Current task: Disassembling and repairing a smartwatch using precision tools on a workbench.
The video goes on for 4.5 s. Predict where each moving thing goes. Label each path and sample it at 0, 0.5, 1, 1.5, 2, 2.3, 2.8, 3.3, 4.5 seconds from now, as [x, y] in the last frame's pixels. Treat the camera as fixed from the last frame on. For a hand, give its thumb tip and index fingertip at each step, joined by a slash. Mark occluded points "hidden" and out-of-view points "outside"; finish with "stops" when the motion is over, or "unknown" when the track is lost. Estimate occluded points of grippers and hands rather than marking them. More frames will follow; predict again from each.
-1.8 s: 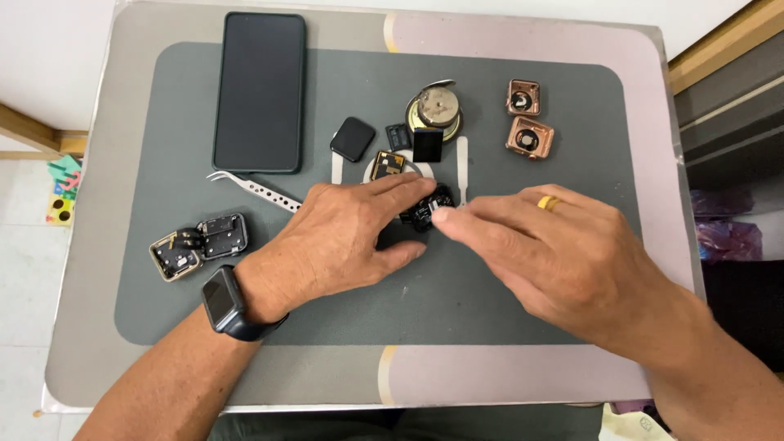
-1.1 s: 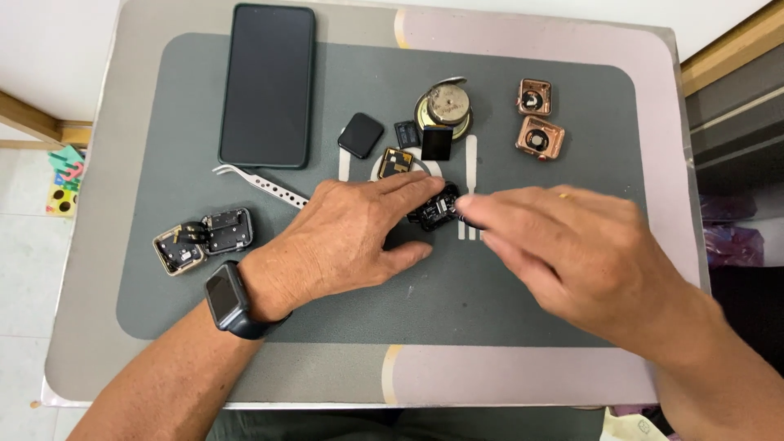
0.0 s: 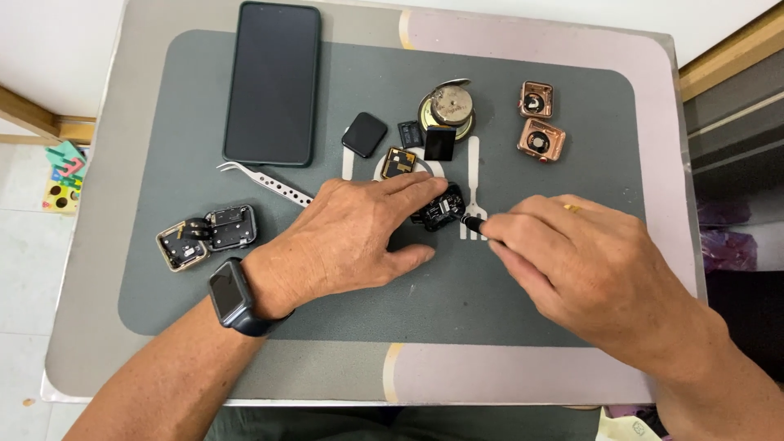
right hand: [491, 232]/[501, 238] [485, 236]/[502, 233] [486, 233]/[503, 240] [495, 227]/[501, 235] [498, 234]/[488, 232] [493, 230]/[485, 222] [496, 232]/[475, 211] [488, 236]/[511, 248] [495, 241]/[509, 247]

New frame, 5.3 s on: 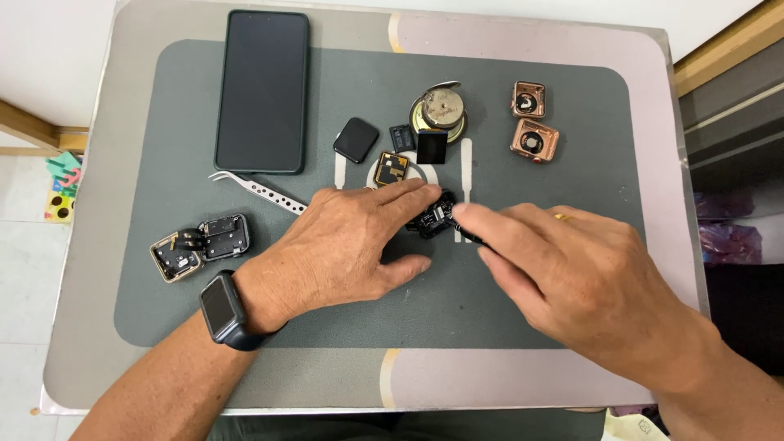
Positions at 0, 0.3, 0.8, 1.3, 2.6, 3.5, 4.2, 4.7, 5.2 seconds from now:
black precision screwdriver: [475, 239] [491, 247] [492, 244] [476, 235] [460, 227] [468, 236] [477, 237] [468, 231] [470, 237]
right hand: [485, 240]/[469, 216] [481, 251]/[478, 193] [496, 249]/[486, 233] [480, 246]/[497, 250] [481, 243]/[474, 237] [478, 239]/[478, 237] [484, 232]/[472, 218] [483, 230]/[470, 213] [480, 235]/[473, 224]

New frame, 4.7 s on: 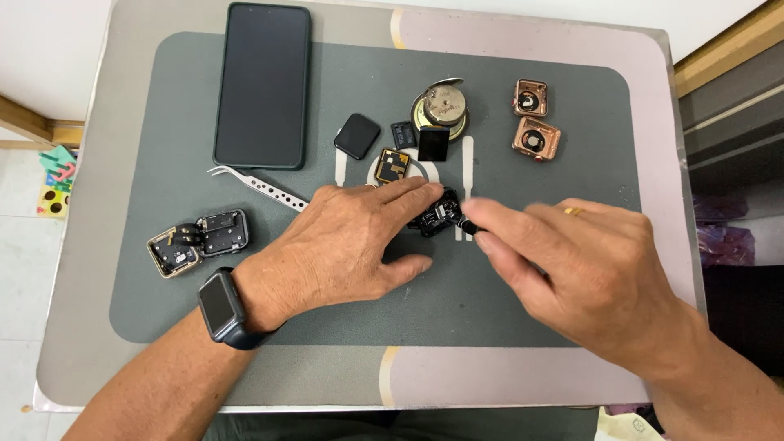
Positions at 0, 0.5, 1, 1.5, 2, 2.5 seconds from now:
right hand: [487, 227]/[473, 210] [484, 232]/[477, 221] [479, 237]/[499, 248] [471, 242]/[467, 230] [490, 237]/[469, 219] [476, 251]/[464, 217]

